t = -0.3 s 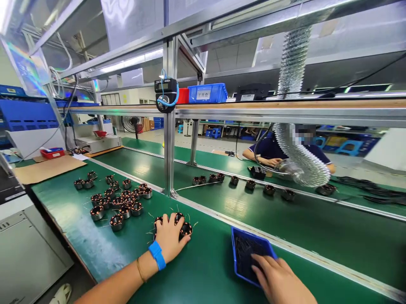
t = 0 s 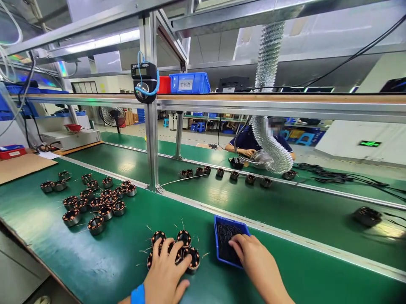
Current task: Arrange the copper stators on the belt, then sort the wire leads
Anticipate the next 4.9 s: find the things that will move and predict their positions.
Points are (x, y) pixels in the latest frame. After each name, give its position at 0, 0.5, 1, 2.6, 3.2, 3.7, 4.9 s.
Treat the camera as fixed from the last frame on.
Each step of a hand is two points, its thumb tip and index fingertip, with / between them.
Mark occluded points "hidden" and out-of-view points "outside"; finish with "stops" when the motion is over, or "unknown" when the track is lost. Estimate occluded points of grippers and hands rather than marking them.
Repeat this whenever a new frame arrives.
copper-wound stator: (184, 239) (186, 240) (186, 240) (202, 260) (208, 273) (207, 274) (210, 276)
copper-wound stator: (191, 258) outside (197, 295) outside stops
left hand: (188, 280)/(192, 256) outside/(212, 297) outside/(200, 282) (205, 268)/(203, 264) (219, 293)/(209, 287) (212, 290)/(205, 289) (220, 303)/(211, 292)
right hand: (231, 240)/(231, 247) (240, 236)/(235, 238) (217, 283)/(211, 290) unknown

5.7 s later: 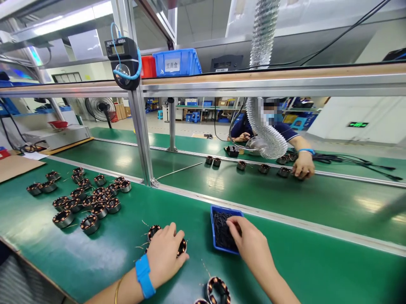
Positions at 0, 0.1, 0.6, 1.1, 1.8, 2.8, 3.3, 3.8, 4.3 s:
copper-wound stator: hidden hidden hidden hidden hidden hidden hidden (156, 265) (169, 288)
left hand: (185, 255)/(182, 242) (185, 255)/(183, 242) (186, 257)/(183, 242) (186, 257)/(183, 241) (187, 259)/(183, 241) (185, 258)/(181, 241) (175, 268)/(171, 239) (165, 278)/(158, 273) (180, 303)/(164, 298)
right hand: (227, 222)/(225, 226) (215, 224)/(213, 230) (192, 234)/(191, 242) (192, 240)/(187, 246) (191, 238)/(186, 244) (192, 246)/(183, 246) (196, 238)/(190, 238) (179, 233)/(176, 240) (182, 265)/(178, 270)

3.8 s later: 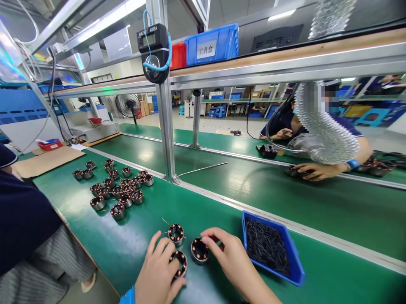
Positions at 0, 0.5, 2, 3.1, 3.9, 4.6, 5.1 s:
copper-wound stator: (176, 234) (176, 234) (176, 234) (182, 233) (181, 232) (180, 233) (187, 213)
copper-wound stator: (178, 263) (191, 292) (188, 294) (188, 290) (188, 290) (187, 256) (192, 226)
copper-wound stator: outside outside outside outside outside outside (207, 273)
left hand: (186, 280)/(179, 273) outside/(185, 299) outside/(186, 293) (182, 241)/(184, 224) (182, 239)/(183, 223) (179, 263)/(191, 241) (197, 242)/(198, 213)
right hand: (203, 238)/(200, 243) (206, 271)/(200, 274) (207, 281)/(196, 267) (188, 219)/(189, 219) (197, 240)/(189, 226) (241, 282)/(223, 259) unknown

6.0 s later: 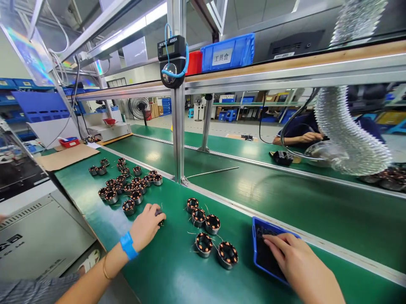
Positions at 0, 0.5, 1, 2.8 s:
copper-wound stator: (159, 218) (205, 294) (216, 300) (214, 300)
left hand: (155, 223)/(164, 220) outside/(213, 293) outside/(219, 292) outside/(223, 295)
right hand: (269, 241)/(264, 239) (246, 264)/(240, 269) (234, 292)/(227, 297) (229, 298)/outside

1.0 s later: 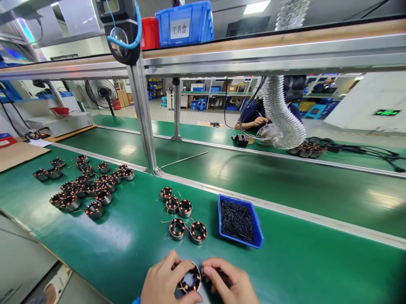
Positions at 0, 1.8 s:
right hand: (203, 267)/(198, 272) (199, 273)/(199, 280)

